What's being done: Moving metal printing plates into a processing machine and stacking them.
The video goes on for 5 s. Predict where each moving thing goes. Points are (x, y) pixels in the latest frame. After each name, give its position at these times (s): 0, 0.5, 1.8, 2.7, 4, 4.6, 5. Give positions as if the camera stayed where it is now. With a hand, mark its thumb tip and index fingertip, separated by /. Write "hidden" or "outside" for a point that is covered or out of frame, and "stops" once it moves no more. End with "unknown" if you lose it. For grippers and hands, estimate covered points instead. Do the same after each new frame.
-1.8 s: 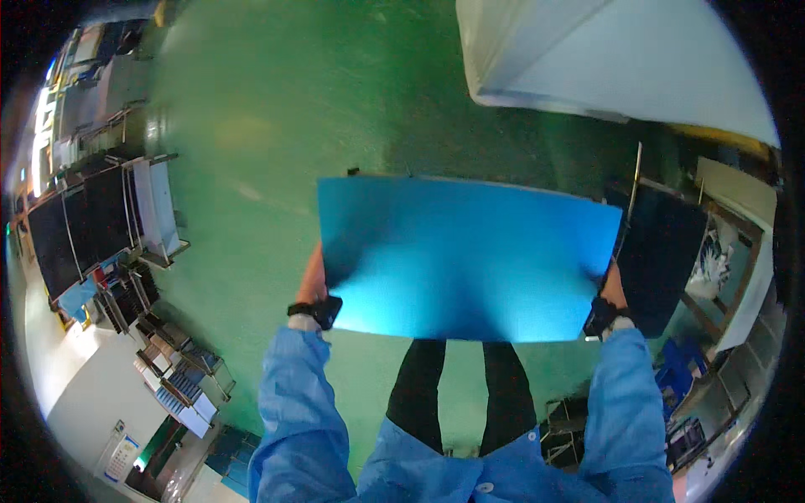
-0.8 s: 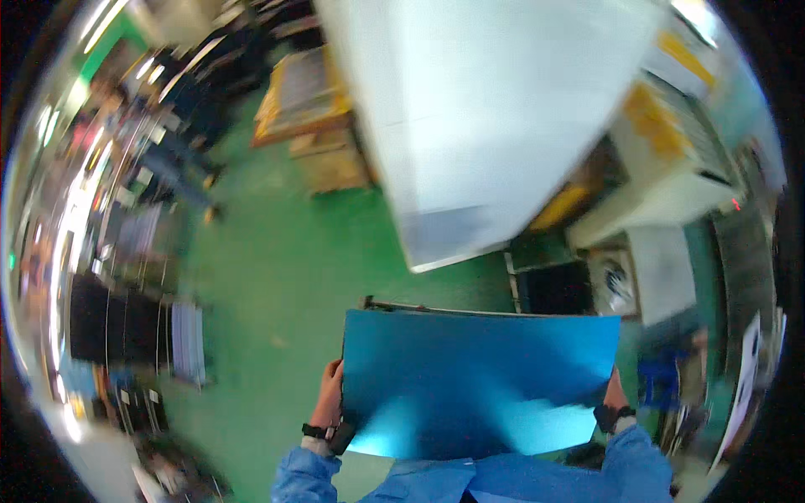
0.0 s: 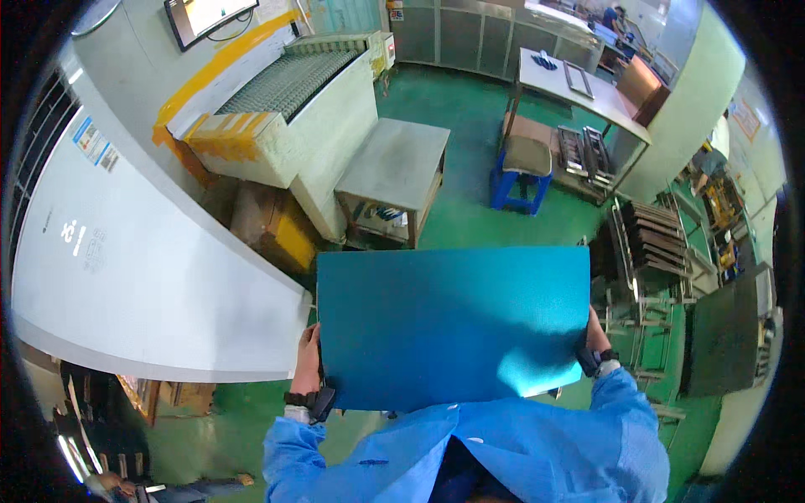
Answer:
blue metal printing plate: (455, 327) (495, 229) (387, 97) (385, 92) (359, 53) (301, 66) (288, 63)
metal rack of printing plates: hidden hidden (415, 146) (391, 147) stops
left hand: (318, 326)/(326, 325) (382, 227)/(385, 234) (348, 176)/(352, 180) (377, 160)/(376, 165) (376, 131)/(372, 132) (483, 240)/(485, 239) (474, 221)/(474, 227)
right hand: (585, 310)/(578, 302) (602, 270)/(597, 264) (427, 85)/(422, 91) (427, 86)/(428, 91) (387, 58)/(385, 61) (320, 64)/(320, 68) (309, 83)/(307, 84)

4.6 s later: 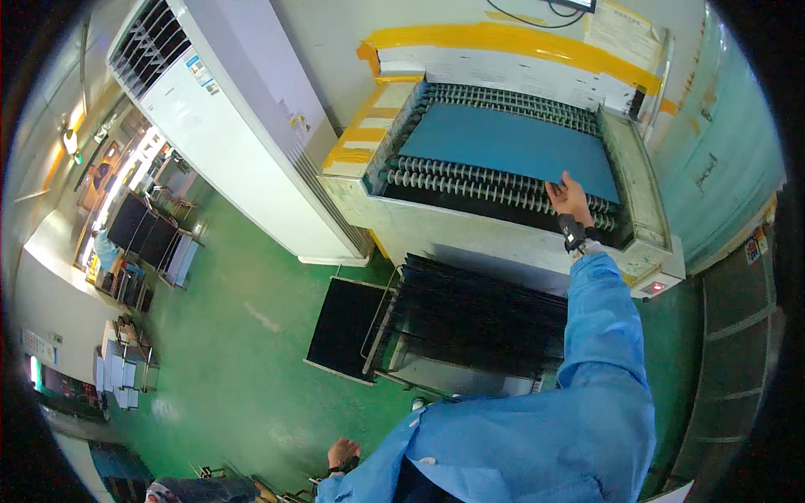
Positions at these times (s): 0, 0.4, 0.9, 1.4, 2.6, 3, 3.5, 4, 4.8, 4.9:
blue metal printing plate: (509, 146) (499, 124) stops
blue metal printing plate: hidden hidden hidden hidden (444, 370) (441, 370) (431, 365) (506, 235) (495, 173) (495, 172)
left hand: (339, 434)/(345, 437) (350, 429)/(353, 428) (351, 442)/(354, 443) (359, 449)/(365, 452) (351, 440)/(355, 441) (354, 441)/(356, 441) (355, 427)/(359, 428) (365, 409)/(369, 410) (360, 428)/(363, 431) (360, 428)/(364, 431)
right hand: (566, 172)/(561, 176) (520, 174)/(523, 172) (496, 164)/(501, 149) (496, 154)/(499, 141) (467, 365)/(473, 358) (467, 364)/(473, 356) (477, 359)/(483, 342) (584, 244)/(582, 239) (518, 207)/(507, 210) (517, 207)/(505, 210)

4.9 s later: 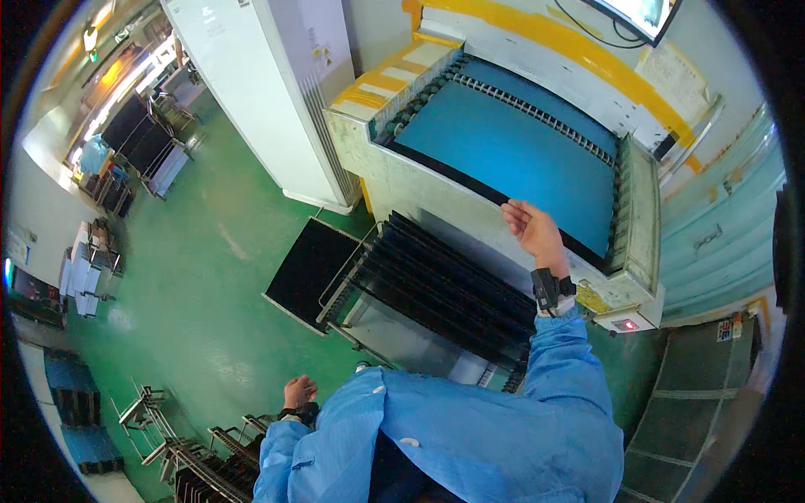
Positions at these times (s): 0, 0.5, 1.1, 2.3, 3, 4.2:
blue metal printing plate: (516, 160) (521, 147) (530, 116) stops
blue metal printing plate: hidden hidden hidden (382, 338) (384, 330) (482, 210)
right hand: (525, 202)/(512, 202) (512, 191)/(520, 175) (507, 197)/(511, 185) (426, 343)/(428, 328) (434, 335)/(439, 333) (546, 274)/(547, 265)

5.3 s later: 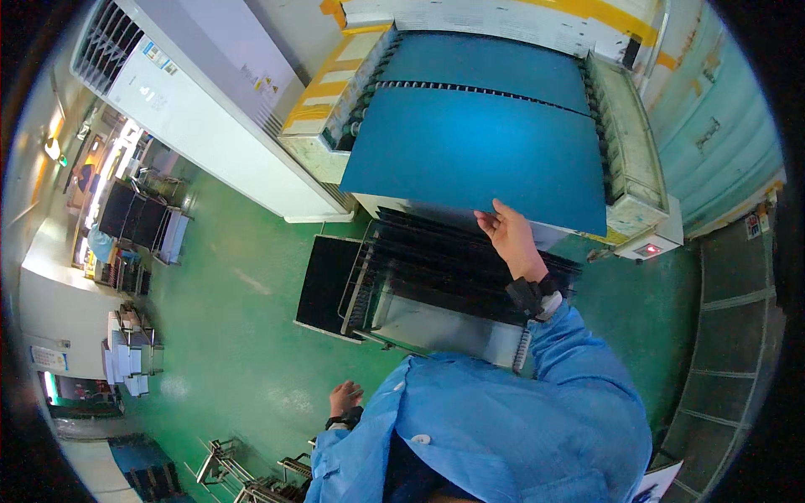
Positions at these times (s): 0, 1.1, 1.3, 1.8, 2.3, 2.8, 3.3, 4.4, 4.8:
blue metal printing plate: (481, 151) (435, 142) stops
left hand: (347, 381)/(351, 382) (331, 380)/(299, 374) (348, 382)/(308, 365) (343, 350)/(305, 330) (340, 350)/(300, 331) (344, 344)/(303, 327) (342, 347)/(302, 331) stops
right hand: (497, 200)/(494, 205) (471, 232)/(465, 241) (459, 275)/(457, 271) (462, 306)/(460, 289) (450, 313)/(446, 292) (463, 315)/(459, 297) (469, 305)/(472, 296) stops

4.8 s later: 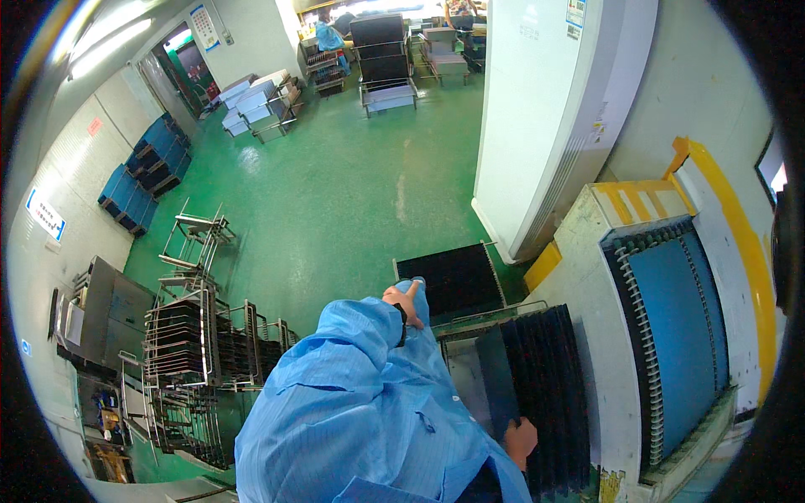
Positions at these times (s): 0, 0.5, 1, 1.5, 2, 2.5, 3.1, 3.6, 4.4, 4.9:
blue metal printing plate: (499, 385) (498, 385) (499, 385) (499, 384) (500, 384) (500, 385) (512, 395) (606, 377) (653, 378) (669, 366)
right hand: (512, 422)/(520, 424) (512, 422)/(519, 424) (513, 423)/(519, 425) (511, 422)/(520, 423) (514, 422)/(520, 425) (514, 422)/(521, 424) (519, 426)/(525, 428) (595, 449)/(600, 445) (609, 405)/(607, 407) (620, 395)/(615, 393)

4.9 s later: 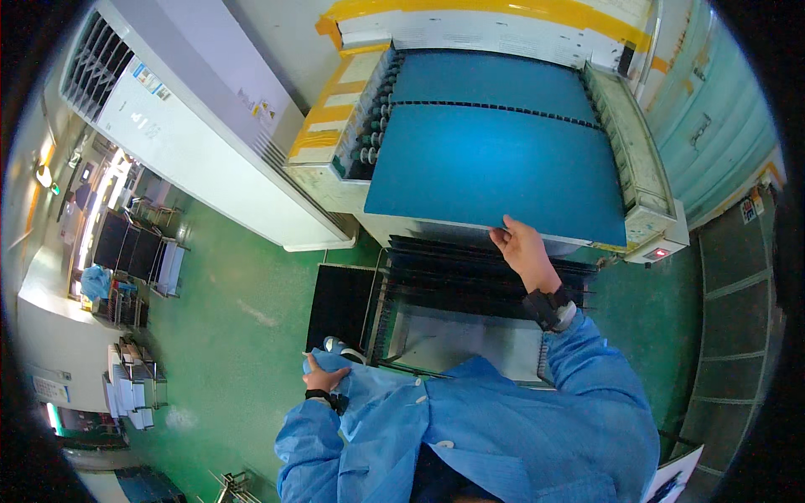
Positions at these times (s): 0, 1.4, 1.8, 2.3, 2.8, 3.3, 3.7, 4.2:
right hand: (509, 216)/(505, 220) (490, 211)/(481, 221) (479, 330)/(476, 314) (487, 323)/(491, 317) stops

